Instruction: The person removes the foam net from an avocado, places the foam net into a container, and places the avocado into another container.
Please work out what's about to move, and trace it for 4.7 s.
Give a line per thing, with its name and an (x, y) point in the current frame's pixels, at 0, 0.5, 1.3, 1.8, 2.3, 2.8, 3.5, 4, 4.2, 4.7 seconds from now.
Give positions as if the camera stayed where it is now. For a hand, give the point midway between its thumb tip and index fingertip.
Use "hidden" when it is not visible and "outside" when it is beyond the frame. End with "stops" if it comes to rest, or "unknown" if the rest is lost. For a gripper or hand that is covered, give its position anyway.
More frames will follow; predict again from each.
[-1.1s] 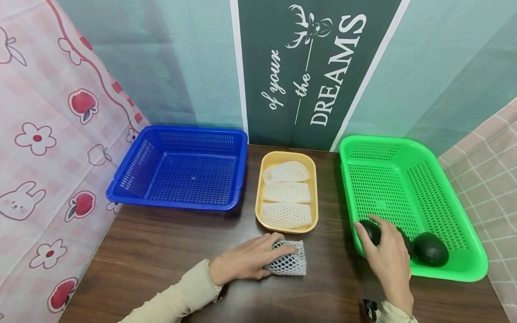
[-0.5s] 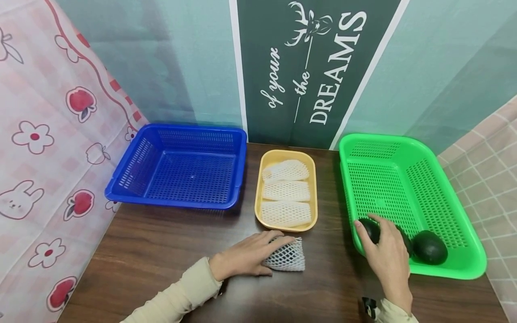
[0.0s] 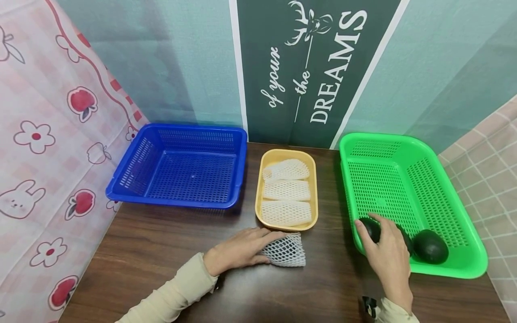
dark green avocado: (279, 249) (278, 249) (278, 250) (279, 251) (279, 252) (281, 254) (286, 260) (302, 249) (319, 238) (374, 208)
white foam net sleeve: (284, 249) (281, 249) (278, 250) (277, 250) (275, 251) (273, 252) (273, 255) (271, 245) (272, 236) (272, 191)
left hand: (283, 252) (281, 250) (277, 251) (273, 250) (273, 251) (272, 252) (269, 249) (265, 241) (262, 232) (260, 192)
right hand: (370, 220) (370, 219) (370, 220) (350, 227) (306, 251) (287, 257) (285, 267) (304, 257) (323, 242) (380, 210)

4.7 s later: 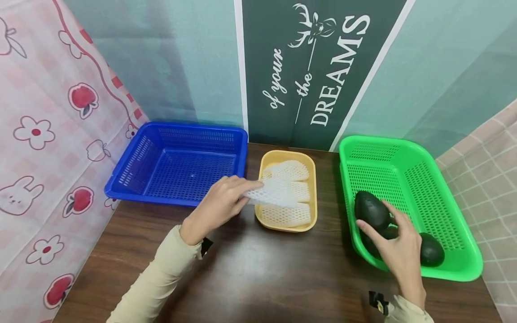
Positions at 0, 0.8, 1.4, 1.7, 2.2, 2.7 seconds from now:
dark green avocado: (372, 211) (383, 213) (379, 211) stops
white foam net sleeve: (273, 192) (289, 151) (296, 154) (290, 174) (293, 166) (292, 166)
left hand: (261, 193) (275, 153) (286, 155) (286, 174) (291, 162) (287, 165)
right hand: (379, 212) (393, 209) stops

